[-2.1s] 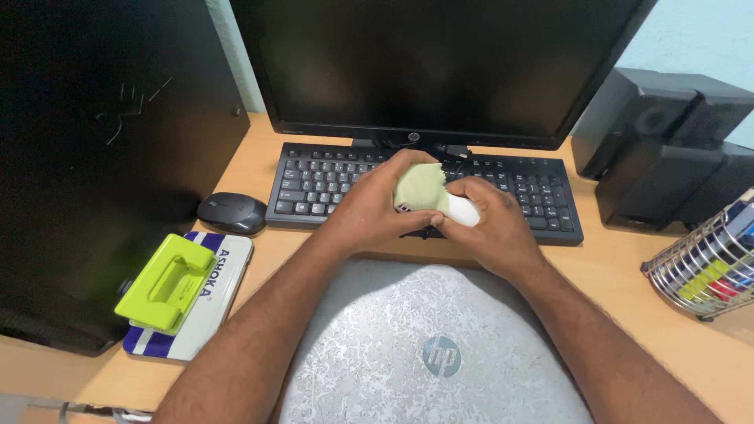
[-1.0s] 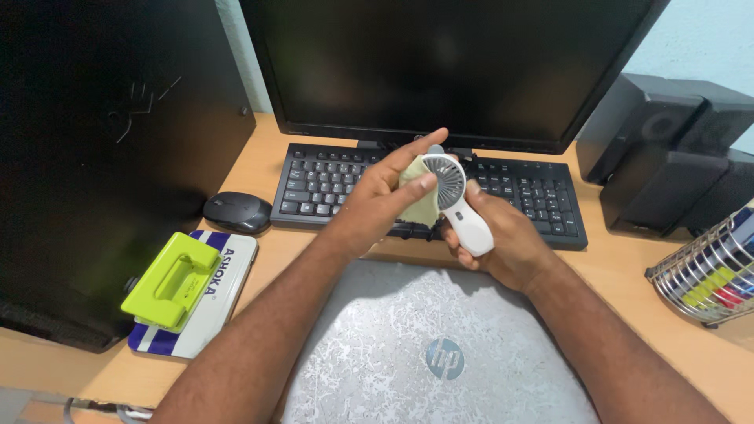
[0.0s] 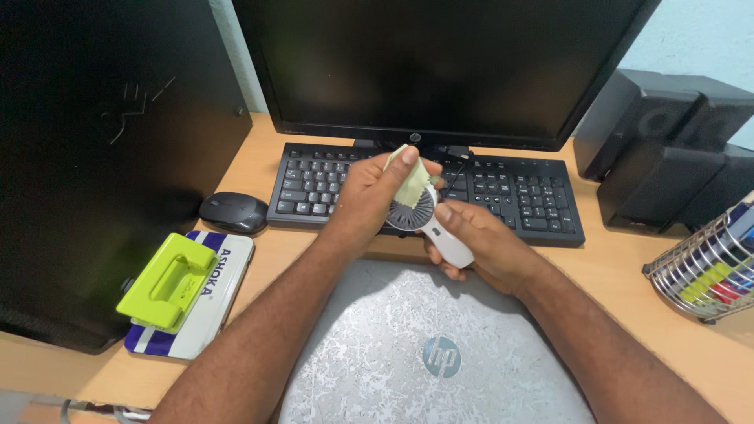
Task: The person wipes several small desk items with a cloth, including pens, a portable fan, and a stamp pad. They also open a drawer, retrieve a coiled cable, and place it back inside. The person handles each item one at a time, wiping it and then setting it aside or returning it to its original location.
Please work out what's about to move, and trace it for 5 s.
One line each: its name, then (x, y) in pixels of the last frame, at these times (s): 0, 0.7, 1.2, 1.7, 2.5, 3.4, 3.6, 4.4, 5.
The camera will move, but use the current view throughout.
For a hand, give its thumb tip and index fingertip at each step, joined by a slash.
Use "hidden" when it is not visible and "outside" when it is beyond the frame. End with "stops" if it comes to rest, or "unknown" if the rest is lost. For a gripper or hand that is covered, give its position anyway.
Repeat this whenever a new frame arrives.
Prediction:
white portable fan: (429, 225) (443, 203) (452, 209) (449, 177) (471, 199) (466, 187) (465, 188) (464, 210) (478, 196)
pale green cloth: (410, 180) (403, 152) (453, 179) (430, 150) (433, 187) (443, 177) (445, 179) (440, 251) (448, 217)
left hand: (409, 148)/(435, 169) (420, 160)/(407, 121) (477, 231)/(463, 145) (438, 176)/(419, 127) (450, 193)/(457, 204) (445, 236)/(427, 177) (469, 237)/(431, 176) (459, 239)/(469, 233) (477, 243)/(468, 218)
right hand: (444, 201)/(430, 230) (462, 185)/(436, 210) (471, 186)/(436, 194) (459, 185)/(436, 178) (501, 160)/(485, 155) (492, 159)/(483, 154) (489, 161)/(479, 155) (472, 183)/(454, 163) (505, 160)/(486, 152)

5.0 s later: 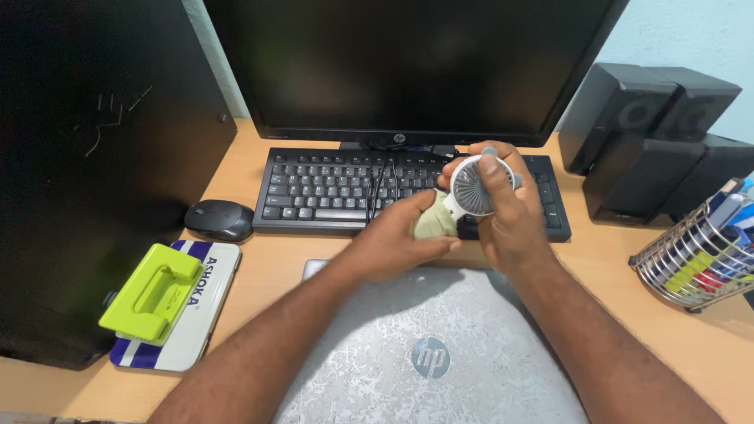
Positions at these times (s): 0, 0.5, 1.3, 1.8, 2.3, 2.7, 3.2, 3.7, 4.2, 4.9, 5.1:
white portable fan: (462, 198) (463, 197) (469, 204) (460, 201) (457, 204) (459, 205) (461, 191) (457, 172) (615, 132) outside outside
pale green cloth: (434, 220) (429, 220) (424, 249) (418, 239) (420, 237) (421, 243) (417, 210) (411, 223) (439, 229) (441, 238) (442, 239)
left hand: (463, 245)/(454, 220) (455, 242)/(448, 216) (442, 222)/(462, 218) (438, 210)/(452, 218) (444, 209)/(451, 222) (445, 217)/(455, 219) (452, 226)/(444, 213) (404, 172)/(441, 198) (434, 190)/(455, 236) (440, 198)/(449, 246) (442, 201)/(449, 248)
right hand: (486, 161)/(469, 154) (497, 154)/(479, 144) (507, 172)/(474, 141) (490, 176)/(472, 142) (493, 172)/(463, 136) (501, 170)/(464, 144) (489, 194)/(486, 134) (440, 192)/(433, 147) (581, 170)/(584, 136) outside outside

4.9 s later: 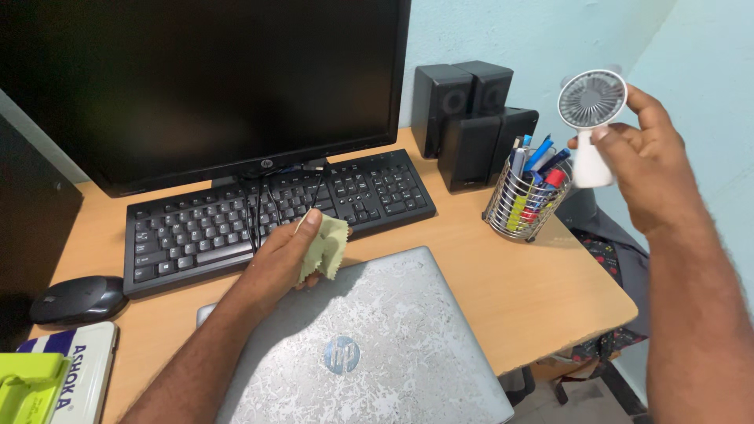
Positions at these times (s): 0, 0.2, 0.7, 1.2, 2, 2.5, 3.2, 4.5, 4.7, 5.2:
white portable fan: (591, 125) (579, 129) (573, 161) (569, 167) (586, 146) (585, 154) (566, 164) (511, 202) stops
pale green cloth: (326, 246) (328, 248) (328, 248) (329, 249) (325, 249) (325, 250) (325, 251) (318, 246) (319, 247) (298, 266)
left hand: (313, 210)/(338, 251) (316, 213)/(339, 254) (318, 213)/(341, 249) (320, 216)/(343, 250) (319, 217)/(337, 253) (316, 217)/(336, 255) (316, 218)/(337, 254) (296, 207)/(339, 238) (307, 215)/(335, 237) (307, 268)/(293, 250)
right hand: (597, 133)/(612, 92) (588, 134)/(599, 95) (587, 157)/(581, 137) (564, 172)/(569, 145) (610, 125)/(627, 116) (613, 135)/(615, 130) (597, 145)/(596, 128) (338, 263)/(332, 207) (318, 234)/(314, 217) (323, 247)/(320, 238)

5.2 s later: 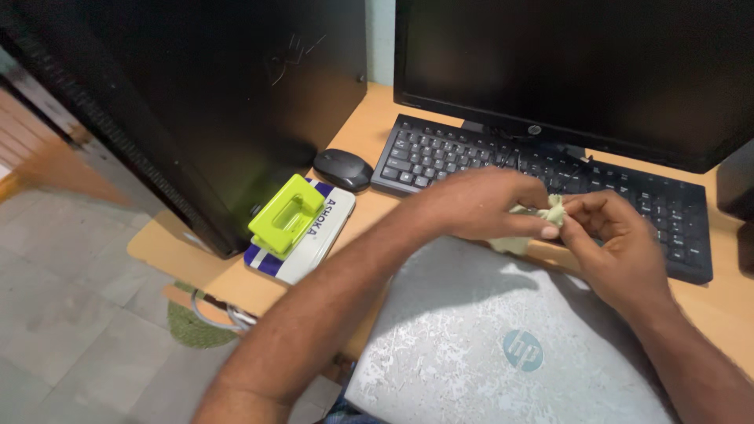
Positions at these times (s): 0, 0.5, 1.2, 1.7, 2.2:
pale green cloth: (530, 226) (434, 227) (355, 215) (409, 230) (671, 218)
Ashoka stamp pad tin: (311, 233) (311, 233) (315, 242) (369, 249) (534, 296)
lime green hole punch: (287, 214) (287, 214) (287, 214) (359, 218) (526, 269)
left hand: (553, 236)/(535, 209) (296, 236)/(252, 198) (327, 292)/(250, 211) (359, 297)/(327, 186) (514, 345)/(504, 238)
right hand: (564, 222)/(564, 211) (460, 201)/(451, 205) (358, 191)/(361, 199) (416, 205)/(413, 208) (724, 199)/(712, 195)

